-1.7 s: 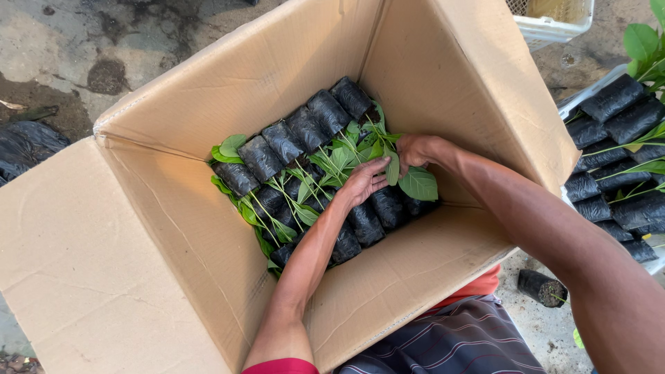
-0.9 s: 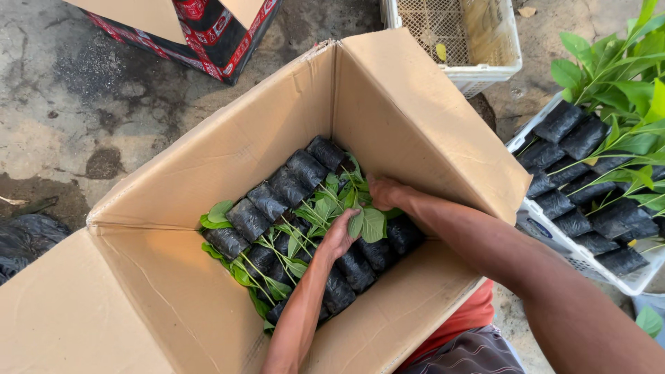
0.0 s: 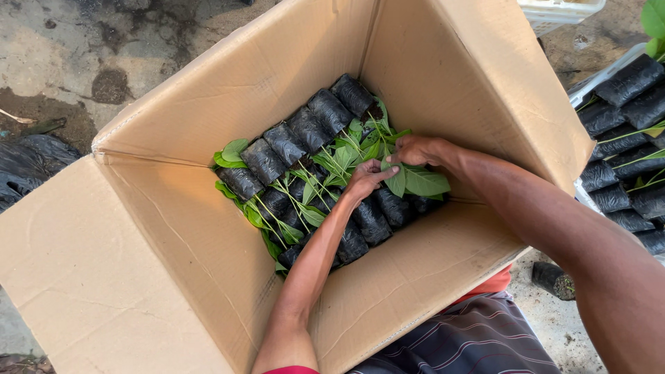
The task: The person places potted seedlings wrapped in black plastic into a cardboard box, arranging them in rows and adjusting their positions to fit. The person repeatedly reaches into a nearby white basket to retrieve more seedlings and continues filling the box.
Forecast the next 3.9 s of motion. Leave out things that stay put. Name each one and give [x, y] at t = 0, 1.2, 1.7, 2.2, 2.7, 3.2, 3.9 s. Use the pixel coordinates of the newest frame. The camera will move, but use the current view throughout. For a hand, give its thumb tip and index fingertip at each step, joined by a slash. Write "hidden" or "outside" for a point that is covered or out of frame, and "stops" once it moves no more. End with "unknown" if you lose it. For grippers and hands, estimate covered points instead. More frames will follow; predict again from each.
left hand: [397, 171]/[387, 173] [389, 161]/[393, 156] [390, 167]/[382, 157] [401, 164]/[388, 150] [390, 160]/[379, 147] [398, 167]/[379, 142] [420, 192]/[398, 162]
right hand: [388, 165]/[396, 158] [391, 160]/[400, 137] [392, 157]/[387, 150] [399, 151]/[394, 142] [391, 146]/[388, 148] [399, 141]/[402, 145] [404, 148]/[413, 151]

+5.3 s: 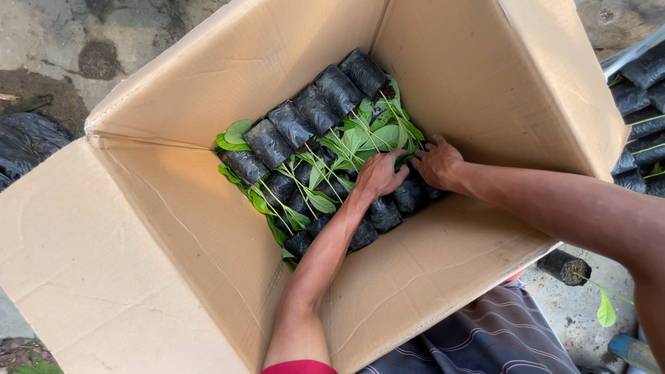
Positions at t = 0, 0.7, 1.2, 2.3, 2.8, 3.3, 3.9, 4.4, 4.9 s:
left hand: [400, 172]/[401, 154] [405, 159]/[396, 141] [397, 163]/[388, 138] [396, 174]/[401, 162] [400, 158]/[396, 153] [406, 165]/[394, 155] [408, 174]/[396, 145] [403, 159]/[398, 161] [401, 160]/[392, 157]
right hand: [428, 174]/[416, 161] [433, 163]/[428, 163] [404, 156]/[400, 151] [441, 167]/[419, 148] [411, 151]/[420, 150] [404, 153]/[420, 148] [419, 154]/[420, 145] [422, 146]/[420, 145] [422, 145]/[421, 140]

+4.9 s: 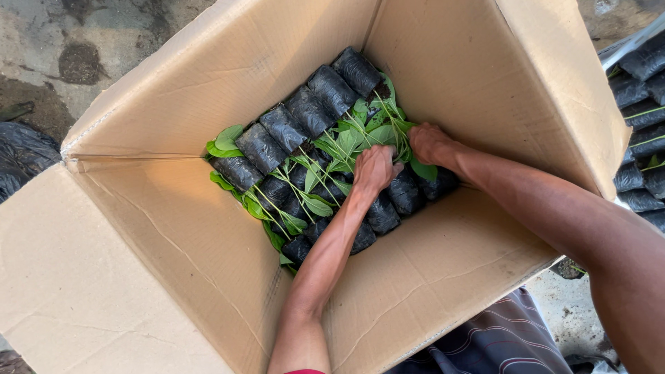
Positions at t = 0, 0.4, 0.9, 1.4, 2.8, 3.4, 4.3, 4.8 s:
seedling in black plastic bag: [569, 268] [569, 268] [569, 268] [569, 268] [569, 268] [569, 268] [569, 268] outside
left hand: [398, 165]/[389, 161] [394, 167]/[388, 149] [394, 164]/[393, 155] [395, 165]/[388, 160] [416, 176]/[402, 162] [411, 168]/[404, 164] [437, 150]/[423, 139] [407, 139]/[398, 135]
right hand: [419, 147]/[418, 141] [397, 155]/[399, 154] [397, 154]/[401, 151] [401, 149]/[406, 135] [405, 123]/[393, 120] [411, 160]/[398, 134] [561, 254]/[581, 274] [600, 226]/[657, 245]

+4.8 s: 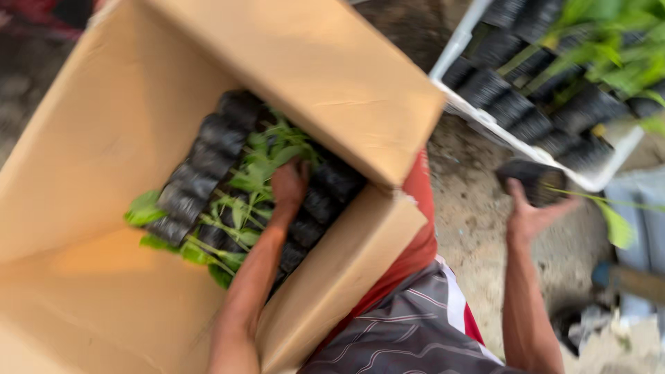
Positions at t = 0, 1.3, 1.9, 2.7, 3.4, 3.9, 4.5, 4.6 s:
seedling in black plastic bag: [532, 182] [305, 179] [316, 177] [315, 177] [304, 177] stops
seedling in black plastic bag: hidden hidden hidden hidden hidden [499, 14] outside outside
left hand: [308, 162]/[303, 159] [317, 214]/[315, 205] [307, 191]/[281, 166] [307, 191]/[286, 170] [289, 173]/[285, 164] [296, 169]/[291, 161] [289, 174]/[289, 167] [295, 184]/[291, 172]
right hand: [515, 184]/[577, 185] [304, 184]/[283, 176] [324, 182]/[296, 157] [323, 168]/[320, 167] [426, 13]/[428, 18] [474, 17]/outside outside [412, 25]/outside

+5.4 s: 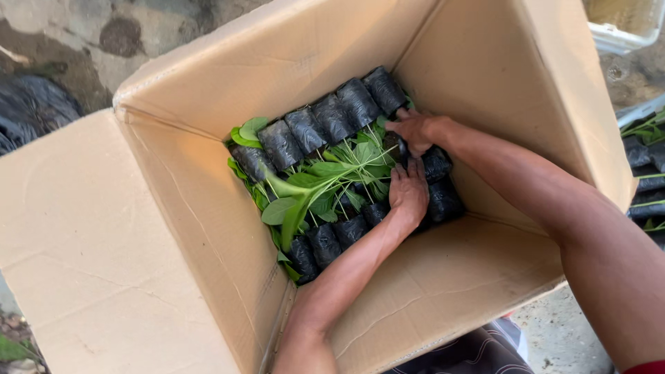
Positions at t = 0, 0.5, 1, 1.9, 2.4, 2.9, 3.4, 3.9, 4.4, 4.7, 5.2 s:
seedling in black plastic bag: outside outside outside outside outside outside outside outside [352, 126] [354, 137] [346, 144]
left hand: [424, 189]/[417, 157] [416, 163]/[395, 121] [420, 145]/[396, 127] [416, 141]/[406, 116] [411, 141]/[399, 112] [410, 150]/[396, 124] [404, 141]/[393, 122] [360, 179]/[346, 152] [356, 187]/[347, 164] [357, 186]/[347, 169] [357, 180]/[354, 171]
right hand: [418, 156]/[385, 127] [414, 165]/[393, 127] [381, 90]/[401, 53] [389, 96]/[392, 71] [395, 52]/[397, 44] outside outside outside [363, 156]/[338, 109] [365, 158]/[341, 127] [356, 163]/[332, 134]

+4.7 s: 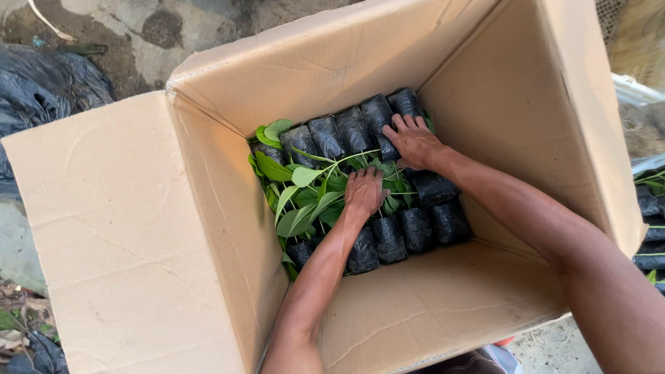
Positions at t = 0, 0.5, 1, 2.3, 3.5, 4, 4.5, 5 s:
seedling in black plastic bag: hidden hidden hidden [635, 239] hidden [652, 149] [393, 186] [400, 183]
left hand: [388, 192]/[380, 174] [390, 185]/[388, 177] [363, 164]/[369, 139] [408, 186]/[412, 162] [379, 202]/[381, 180] [384, 209]/[375, 192] [384, 206]/[376, 209] [387, 212]/[382, 210]
right hand: [402, 166]/[385, 132] [393, 169]/[376, 138] [397, 149]/[387, 132] [637, 213]/[659, 233] unknown

